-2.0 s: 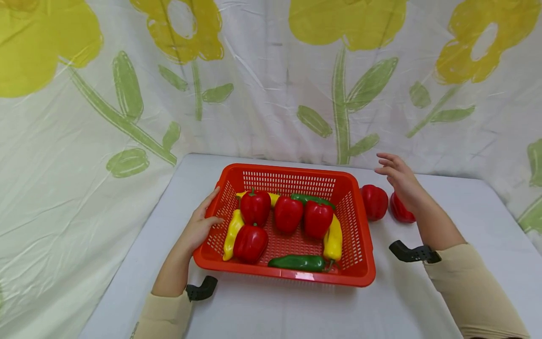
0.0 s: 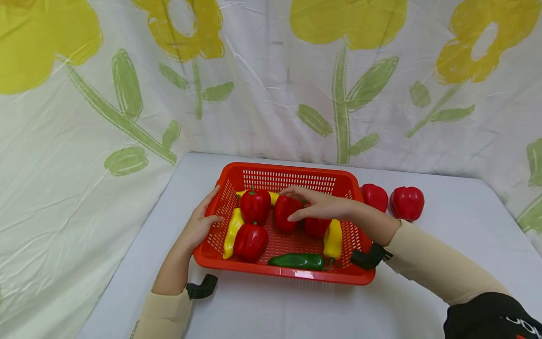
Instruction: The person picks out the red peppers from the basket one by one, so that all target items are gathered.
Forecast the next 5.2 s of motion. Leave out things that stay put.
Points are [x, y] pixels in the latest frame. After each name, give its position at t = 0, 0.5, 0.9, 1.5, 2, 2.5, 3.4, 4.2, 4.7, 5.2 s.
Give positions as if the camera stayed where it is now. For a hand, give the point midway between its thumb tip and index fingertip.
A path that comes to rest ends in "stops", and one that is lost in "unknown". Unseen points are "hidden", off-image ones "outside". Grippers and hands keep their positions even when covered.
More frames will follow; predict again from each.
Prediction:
red bell pepper: [251, 242] [251, 242] [251, 242] [251, 242] [249, 244] [249, 245] [250, 245] [254, 239] [258, 233] [265, 226]
right hand: [281, 207] [268, 217] [260, 227] [247, 238] [239, 241] [234, 245] [232, 249] [236, 244] [241, 237] [252, 230]

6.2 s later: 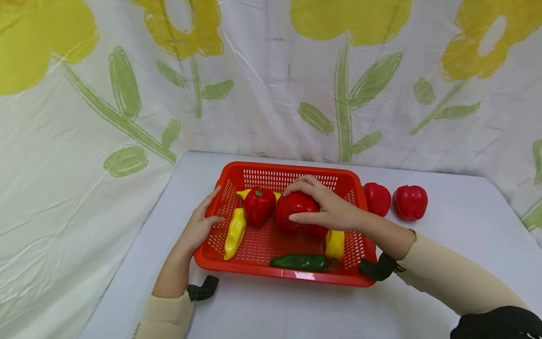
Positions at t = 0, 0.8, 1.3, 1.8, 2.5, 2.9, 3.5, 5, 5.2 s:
red bell pepper: [298, 210] [326, 206] [342, 202] [356, 208] [384, 219] [396, 221] [393, 232] [385, 240] [385, 245]
right hand: [284, 207] [313, 205] [330, 208] [347, 213] [377, 221] [392, 223] [387, 231] [385, 245] [386, 244]

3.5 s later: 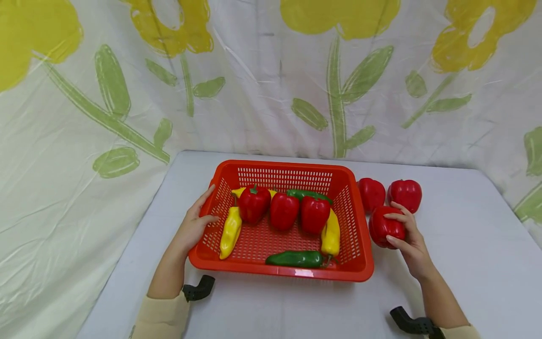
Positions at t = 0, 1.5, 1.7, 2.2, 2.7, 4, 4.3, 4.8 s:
red bell pepper: [388, 227] [379, 234] [380, 240] stops
right hand: [382, 226] [380, 240] [381, 239] [389, 226] [376, 209] [326, 191] [318, 193] [303, 207]

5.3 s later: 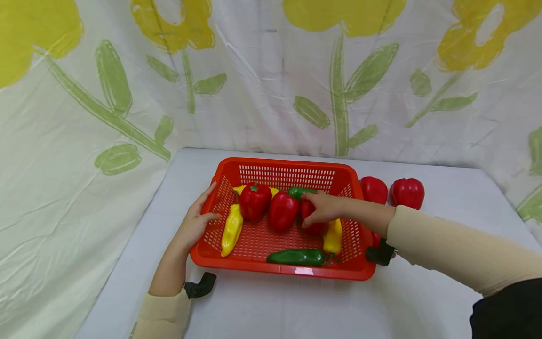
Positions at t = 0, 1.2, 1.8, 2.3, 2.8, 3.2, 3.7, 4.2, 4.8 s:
red bell pepper: [314, 215] [314, 214] [314, 209] [316, 200] [318, 196] [325, 199] [338, 201] [351, 208] [374, 222]
right hand: [299, 211] [294, 213] [296, 210] [299, 197] [300, 192] [307, 197] [323, 197] [337, 206] [361, 218]

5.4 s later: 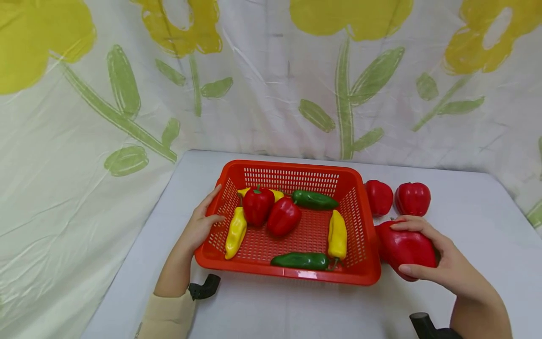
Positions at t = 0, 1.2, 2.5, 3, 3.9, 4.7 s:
red bell pepper: [407, 249] [446, 245] [433, 248] [432, 247] [430, 246] [430, 242]
right hand: [396, 246] [432, 236] [421, 233] [424, 237] [426, 232] [440, 219]

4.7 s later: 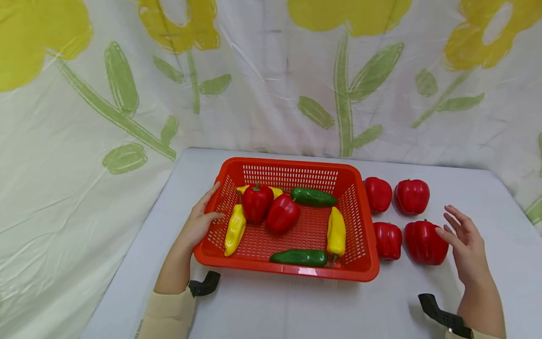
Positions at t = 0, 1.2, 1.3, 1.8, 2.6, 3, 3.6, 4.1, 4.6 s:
right hand: [439, 216] [376, 176] [372, 176] [342, 174] [299, 183] [284, 192] [268, 203] [267, 208] [269, 211]

